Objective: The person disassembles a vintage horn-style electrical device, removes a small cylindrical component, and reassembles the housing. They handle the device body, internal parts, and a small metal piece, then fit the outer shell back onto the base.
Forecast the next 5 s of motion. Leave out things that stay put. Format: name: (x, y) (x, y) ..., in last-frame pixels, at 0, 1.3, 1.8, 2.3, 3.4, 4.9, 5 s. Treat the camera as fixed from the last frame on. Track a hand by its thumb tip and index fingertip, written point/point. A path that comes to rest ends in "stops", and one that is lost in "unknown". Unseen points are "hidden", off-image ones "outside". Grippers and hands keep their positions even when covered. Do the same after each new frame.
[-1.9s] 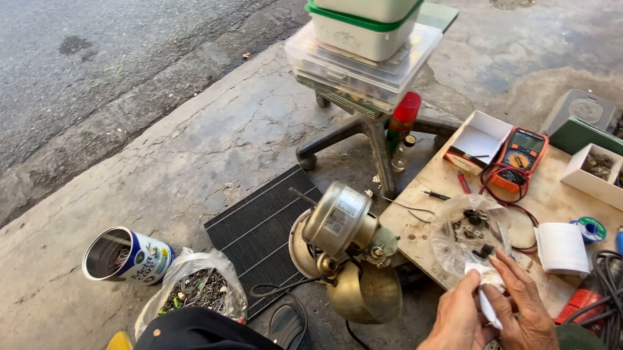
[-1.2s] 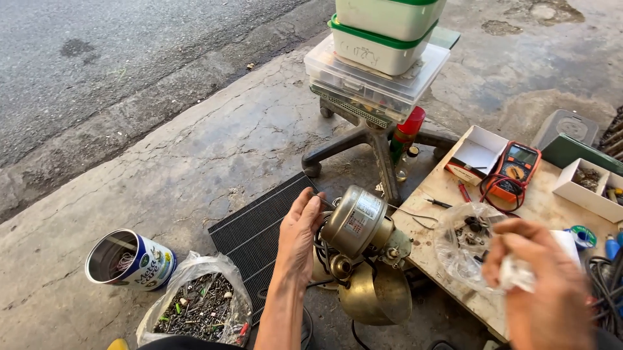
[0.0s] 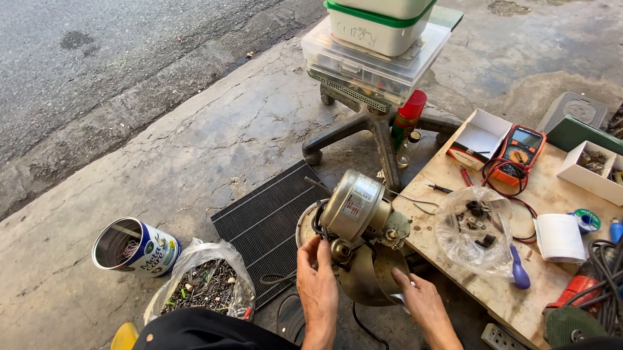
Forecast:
vintage metal fan motor with flared base: (353, 209) (351, 209) (351, 208) (353, 208) (353, 222) (258, 225) (258, 226)
dome-shaped metal motor cover: (374, 276) (383, 291) (380, 296) (391, 290) (389, 279) (244, 309) (245, 310)
crumpled white tissue: (401, 297) (402, 340) outside (408, 342) (440, 316) (322, 302) (320, 309)
left hand: (321, 242)/(322, 238) (336, 247)/(333, 235) (363, 246)/(360, 262) (379, 250)/(379, 248) (366, 186)/(345, 164) (197, 199)/(184, 207) (197, 198)/(183, 207)
right hand: (394, 266)/(409, 275) (403, 305)/(402, 326) (392, 313)/(400, 341) (406, 306)/(421, 336) (443, 272)/(425, 305) (320, 286)/(313, 282) (317, 295)/(312, 291)

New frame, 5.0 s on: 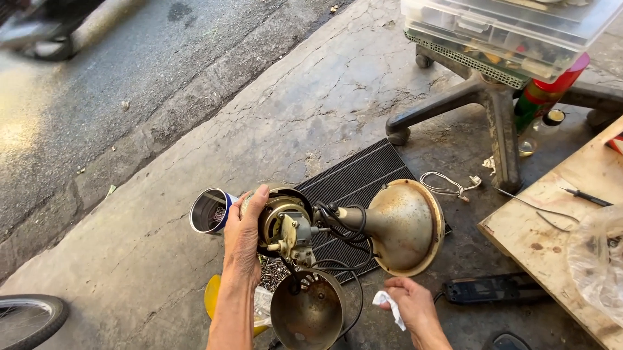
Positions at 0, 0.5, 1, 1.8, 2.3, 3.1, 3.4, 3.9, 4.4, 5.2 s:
vintage metal fan motor with flared base: (326, 224) (339, 199) (328, 190) (324, 199) (325, 199) (311, 204) stops
dome-shaped metal motor cover: (308, 310) (328, 279) (320, 268) (305, 278) (314, 279) (304, 282) (306, 281) (308, 278) (310, 278) (312, 274)
small round metal crank on link arm: hidden hidden hidden hidden (322, 244) (334, 231) (329, 235) (336, 226) (348, 209) (342, 228)
left hand: (264, 191)/(254, 192) (293, 153)/(280, 173) (266, 144)/(265, 173) (259, 165)/(263, 183) (263, 169)/(264, 177) (259, 178)/(261, 180) (258, 178)/(261, 180) (260, 178)/(263, 179) (264, 176)/(265, 179) (266, 175)/(264, 178)
right hand: (387, 290)/(382, 285) (388, 282)/(382, 296) (387, 264)/(389, 287) (297, 237)/(289, 233) (319, 233)/(310, 231) (337, 210)/(329, 217) (333, 221)/(330, 221) (338, 224)/(337, 212) (344, 221)/(346, 214) (331, 239)/(338, 229)

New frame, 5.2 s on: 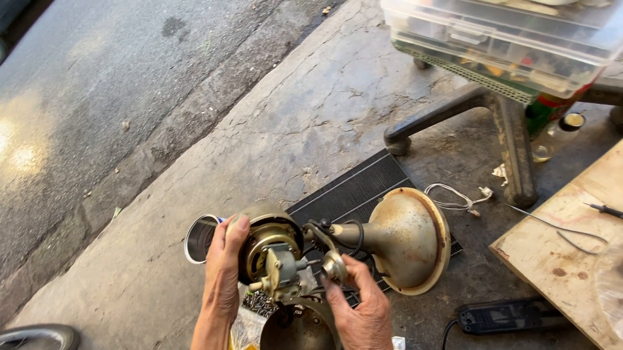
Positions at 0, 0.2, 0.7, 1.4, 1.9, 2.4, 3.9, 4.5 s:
vintage metal fan motor with flared base: (297, 243) (297, 244) (284, 249) (283, 249) (283, 249) (284, 250) (337, 289) (351, 291)
dome-shaped metal motor cover: (300, 329) (296, 324) (290, 319) (288, 319) (289, 326) (288, 325) outside outside
small round metal crank on link arm: (334, 267) (330, 272) (311, 280) (314, 278) (315, 279) (314, 280) (422, 273) (432, 286)
left hand: (242, 221)/(247, 217) (242, 223)/(247, 218) (233, 230)/(241, 223) (232, 230)/(241, 224) (233, 231)/(242, 225) (234, 231)/(242, 225) (347, 341)/(319, 262) (365, 348)/(335, 272)
right hand: (321, 282)/(330, 269) (312, 284)/(320, 275) (310, 293)/(319, 286) (313, 290)/(317, 293) (315, 293)/(323, 298) (315, 295)/(323, 295) (436, 281)/(443, 280) (446, 298)/(452, 266)

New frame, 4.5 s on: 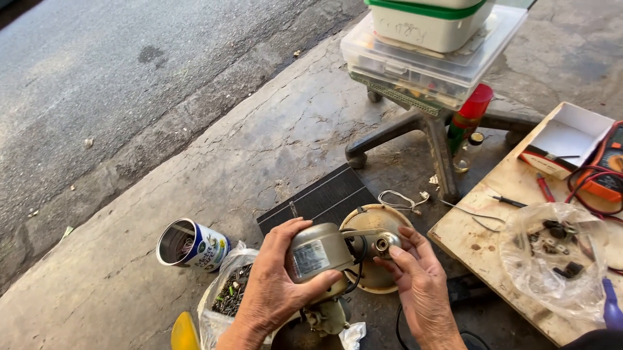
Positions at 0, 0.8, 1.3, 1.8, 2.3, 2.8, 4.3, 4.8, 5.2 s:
vintage metal fan motor with flared base: (323, 258) (402, 231) (395, 241) stops
small round metal crank on link arm: (385, 244) (427, 201) (439, 195) (421, 180) (423, 195) (439, 206) (437, 210) (442, 210) (451, 203)
left hand: (335, 276)/(312, 224) (433, 241)/(402, 195) (457, 207)/(442, 189) (436, 177)/(428, 172) (430, 206)/(427, 185) (434, 213)/(422, 206) (436, 214)/(430, 197) (440, 216)/(428, 203) (462, 207)/(430, 206)
right hand: (395, 250)/(399, 229) (439, 202)/(432, 192) (451, 204)/(438, 198) (424, 189)/(419, 187) (423, 198)/(423, 197) (437, 204)/(428, 199) (439, 211)/(433, 203) (429, 211)/(436, 206) (454, 211)/(445, 212)

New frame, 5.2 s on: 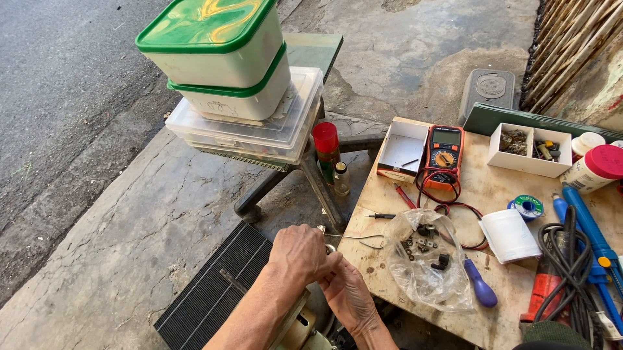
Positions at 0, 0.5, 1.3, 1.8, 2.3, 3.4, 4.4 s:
small round metal crank on link arm: (329, 251) (326, 252) (319, 255) stops
left hand: (339, 253)/(311, 263) (336, 236)/(320, 245) (318, 274)/(316, 254) (319, 273)/(309, 263) (320, 272)/(306, 263) (322, 267)/(306, 257) (324, 275)/(307, 264)
right hand: (334, 257)/(328, 261) (328, 263)/(327, 254) (330, 266)/(330, 256) (326, 264)/(321, 259) (329, 258)/(324, 255) (325, 266)/(321, 253) (323, 266)/(327, 259)

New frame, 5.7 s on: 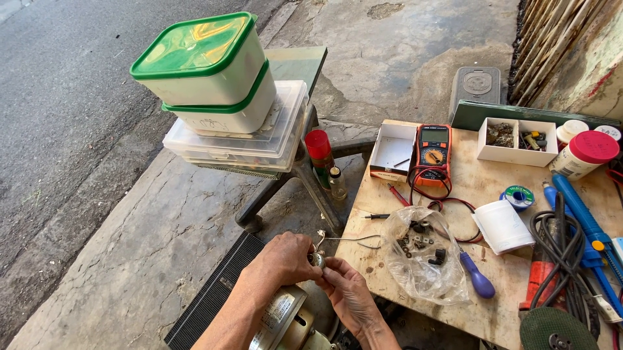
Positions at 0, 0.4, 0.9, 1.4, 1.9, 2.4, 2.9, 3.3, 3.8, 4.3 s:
left hand: (327, 289)/(306, 267) (318, 275)/(308, 262) (319, 278)/(308, 263) (326, 288)/(308, 265) (318, 276)/(308, 258) (318, 277)/(307, 263) (320, 275)/(307, 262) (317, 273)/(308, 261) (316, 274)/(307, 266) (320, 279)/(307, 262)

